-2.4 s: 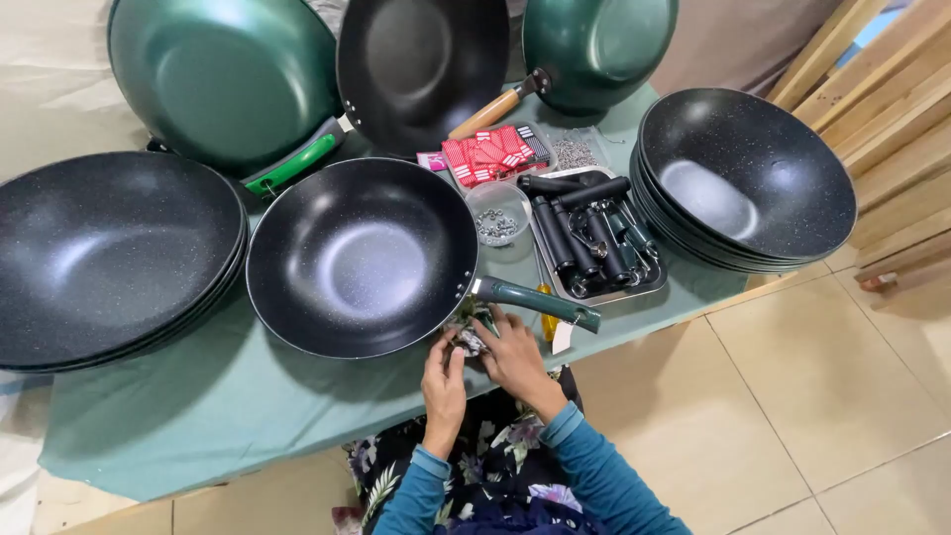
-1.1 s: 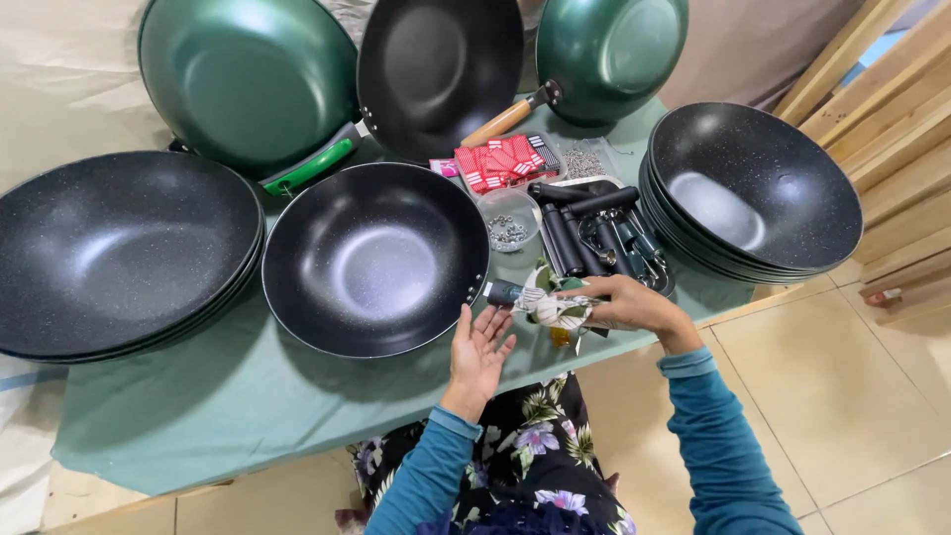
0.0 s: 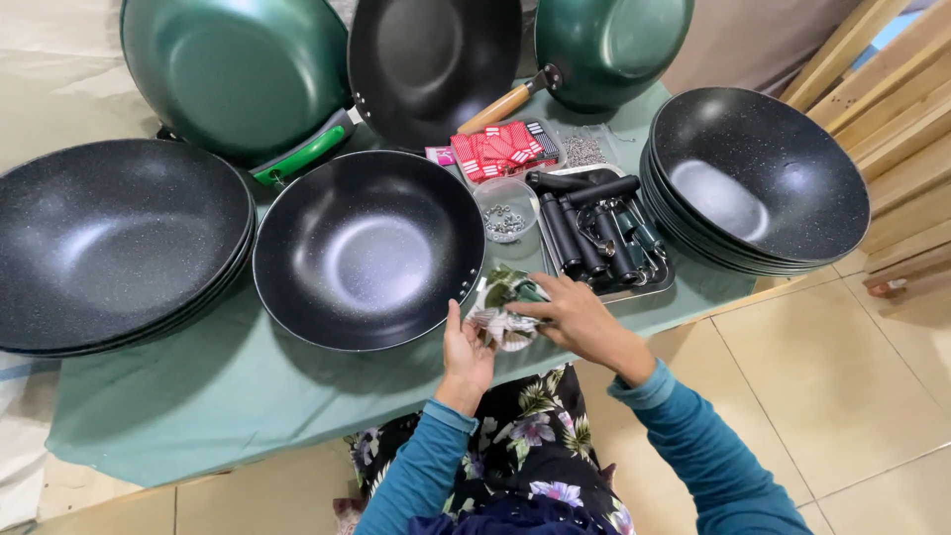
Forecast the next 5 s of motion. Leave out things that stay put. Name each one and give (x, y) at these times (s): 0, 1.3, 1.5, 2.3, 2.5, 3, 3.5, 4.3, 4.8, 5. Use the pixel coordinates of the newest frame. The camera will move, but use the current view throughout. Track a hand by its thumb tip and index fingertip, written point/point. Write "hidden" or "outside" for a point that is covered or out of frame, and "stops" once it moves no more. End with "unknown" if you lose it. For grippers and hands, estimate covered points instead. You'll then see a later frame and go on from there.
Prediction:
green wok with black interior and dark green handle: (369, 251) (370, 253) (371, 253) (372, 252) (371, 253) (384, 254) (392, 279) (405, 289) (411, 299) (413, 297)
white and green leaf-print cloth: (505, 309) (534, 280) (542, 280) (565, 286) (566, 277) (527, 273) (363, 325) (360, 319) (380, 252) (341, 324)
left hand: (447, 302)/(488, 301) (448, 295)/(489, 292) (449, 296)/(490, 294) (512, 293)/(519, 300) (516, 305)/(518, 313) (420, 394)/(436, 387) (280, 440)/(284, 418) (280, 378)/(268, 367) (278, 367)/(265, 354) (280, 363)/(260, 351)
right hand: (539, 327)/(506, 308) (557, 299)/(546, 290) (567, 302)/(554, 290) (600, 309)/(571, 274) (593, 308)/(572, 267) (563, 311)/(532, 263) (389, 340)/(367, 315) (392, 342)/(368, 328) (394, 268)/(384, 249) (363, 342)/(344, 319)

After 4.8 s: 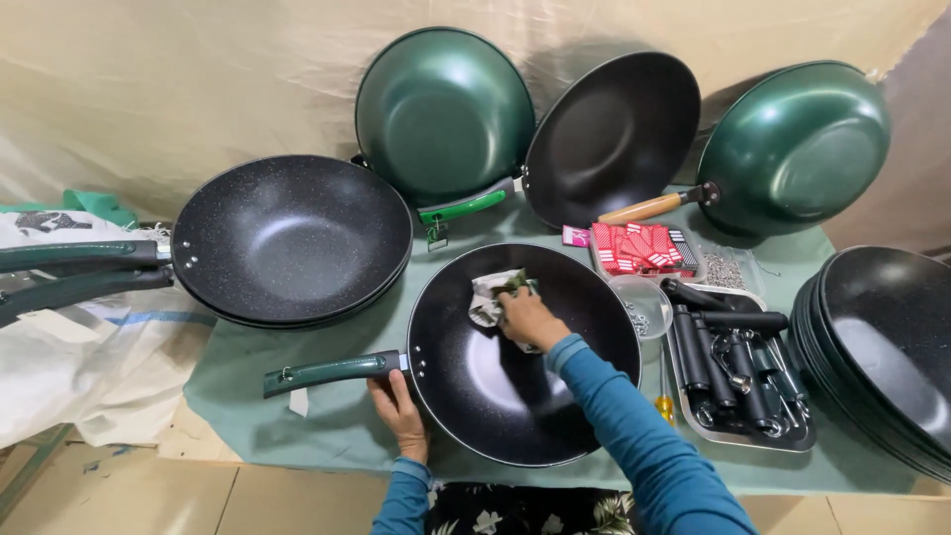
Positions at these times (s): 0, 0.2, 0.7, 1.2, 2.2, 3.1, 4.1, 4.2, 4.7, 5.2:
white and green leaf-print cloth: (499, 300) (452, 355) (447, 261) (540, 349) (516, 312) (464, 376) (423, 351) (411, 326) (557, 282) (488, 386)
left hand: (394, 376)/(385, 361) (397, 373)/(382, 356) (400, 372)/(384, 357) (405, 362)/(386, 355) stops
right hand: (507, 319)/(503, 298) (466, 378)/(455, 352) (461, 291)/(448, 266) (553, 368)/(548, 361) (521, 334)/(514, 318) (470, 407)/(463, 380) (429, 388)/(423, 345) (423, 360)/(410, 324) (565, 288)/(562, 289) (516, 400)/(490, 386)

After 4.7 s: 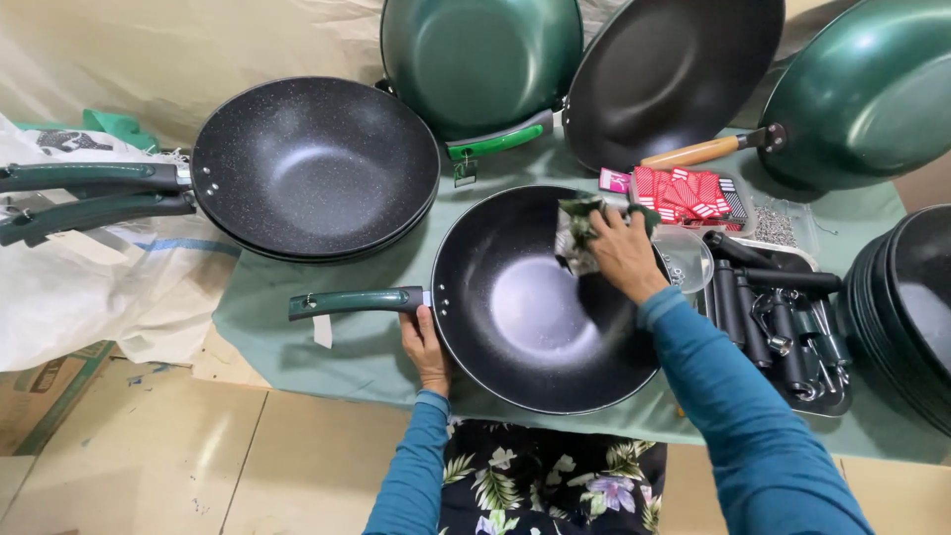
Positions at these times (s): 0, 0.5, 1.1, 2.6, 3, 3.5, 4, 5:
green wok with black interior and dark green handle: (550, 300) (554, 301) (556, 303) (550, 302) (551, 302) (551, 303) (548, 301) (541, 242)
white and green leaf-print cloth: (591, 233) (511, 339) (479, 346) (581, 272) (474, 288) (429, 260) (558, 174) (626, 129)
left hand: (425, 304)/(415, 294) (425, 307)/(414, 297) (424, 307)/(415, 296) (421, 307)/(417, 298) (420, 306)/(414, 297) (420, 307)/(422, 298) (421, 304)/(417, 296) (408, 278)/(414, 276)
right hand: (600, 241)/(596, 242) (540, 355)/(513, 339) (491, 371)/(481, 347) (591, 300)/(580, 283) (503, 316)/(477, 297) (449, 286)/(423, 265) (568, 201)/(559, 181) (644, 158)/(640, 125)

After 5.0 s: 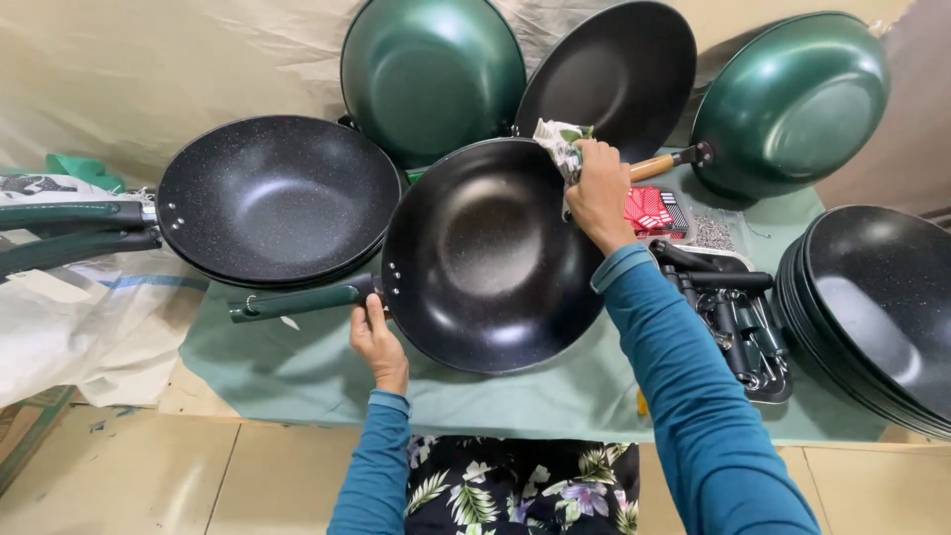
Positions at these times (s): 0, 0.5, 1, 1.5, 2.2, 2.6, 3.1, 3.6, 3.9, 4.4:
green wok with black interior and dark green handle: (495, 256) (493, 204) (508, 276) (502, 317) (488, 312) stops
white and green leaf-print cloth: (563, 149) (591, 135) (626, 286) (593, 370) (585, 332) (462, 289) (326, 333) (334, 338) (318, 339) (346, 330)
left hand: (370, 297)/(377, 295) (369, 264)/(375, 262) (368, 296)/(368, 286) (379, 328)/(377, 323) (392, 333)/(378, 323) (386, 341)/(376, 332) (409, 376)/(405, 360) (416, 373)/(402, 348) (416, 373)/(418, 355) (411, 373)/(396, 335)
right hand: (582, 174)/(575, 145) (597, 149)/(599, 135) (607, 293)/(634, 293) (598, 376)/(597, 371) (586, 359)/(589, 323) (470, 316)/(460, 274) (348, 341)/(316, 345) (364, 342)/(336, 353) (349, 340)/(318, 349) (365, 332)/(341, 339)

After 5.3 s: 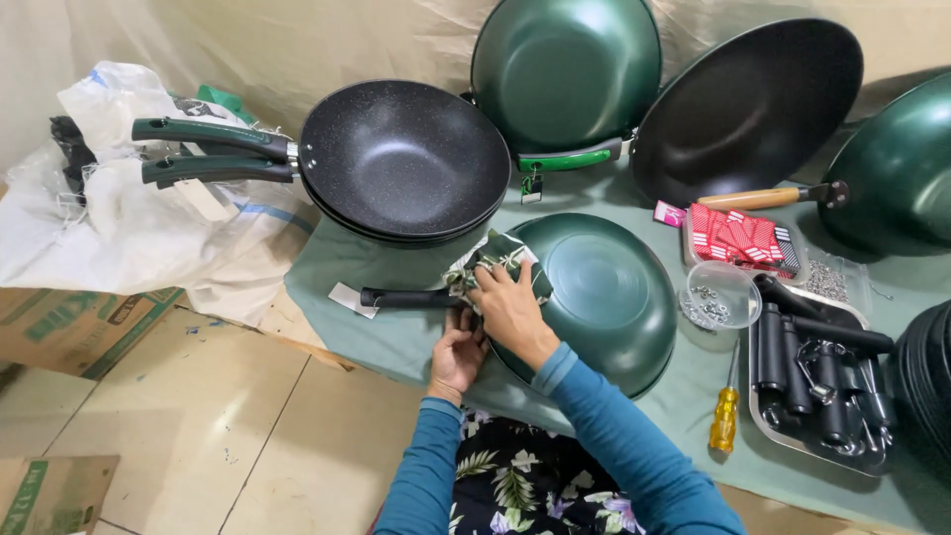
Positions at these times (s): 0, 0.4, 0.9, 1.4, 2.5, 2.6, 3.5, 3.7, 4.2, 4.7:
white and green leaf-print cloth: (495, 267) (570, 245) (572, 334) (600, 308) (625, 208) (617, 203) (598, 223) (559, 239) (634, 262) (629, 308)
left hand: (469, 335)/(457, 306) (457, 321)/(454, 305) (453, 316)/(452, 303) (453, 314)/(452, 304) (461, 325)/(456, 309) (463, 326)/(459, 304) (458, 322)/(452, 311) stops
right hand: (487, 297)/(480, 297) (578, 273)/(561, 251) (553, 383)/(553, 360) (577, 346)/(576, 329) (634, 204)/(635, 223) (612, 196)/(619, 213) (589, 243)/(587, 231) (538, 273)/(538, 257) (616, 290)/(615, 275) (602, 347)/(602, 330)

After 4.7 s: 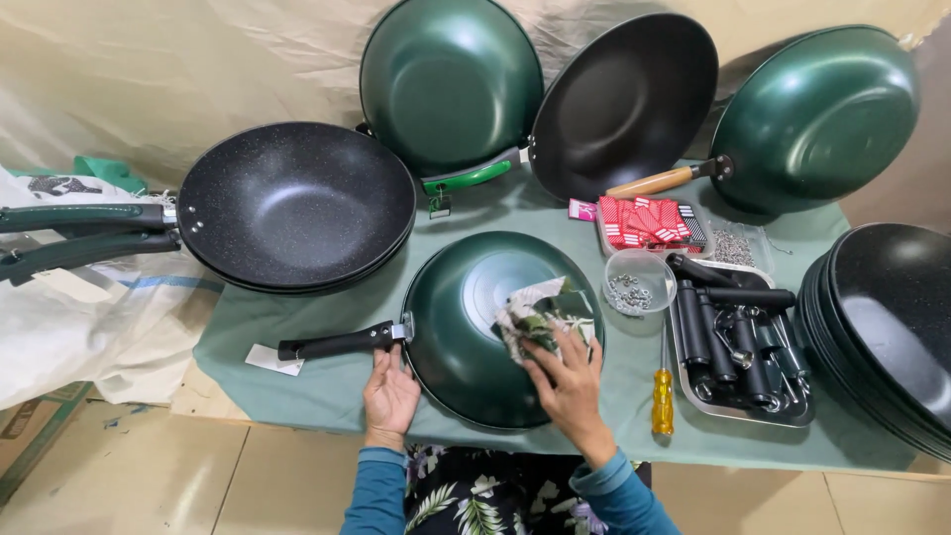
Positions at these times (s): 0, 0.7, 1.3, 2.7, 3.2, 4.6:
white and green leaf-print cloth: (544, 317) (543, 342) (486, 364) (474, 303) (497, 229) (551, 246)
right hand: (526, 360)/(522, 343) (525, 391)/(521, 368) (478, 412)/(462, 394) (463, 351)/(458, 341) (476, 251)/(474, 245) (541, 272)/(539, 260)

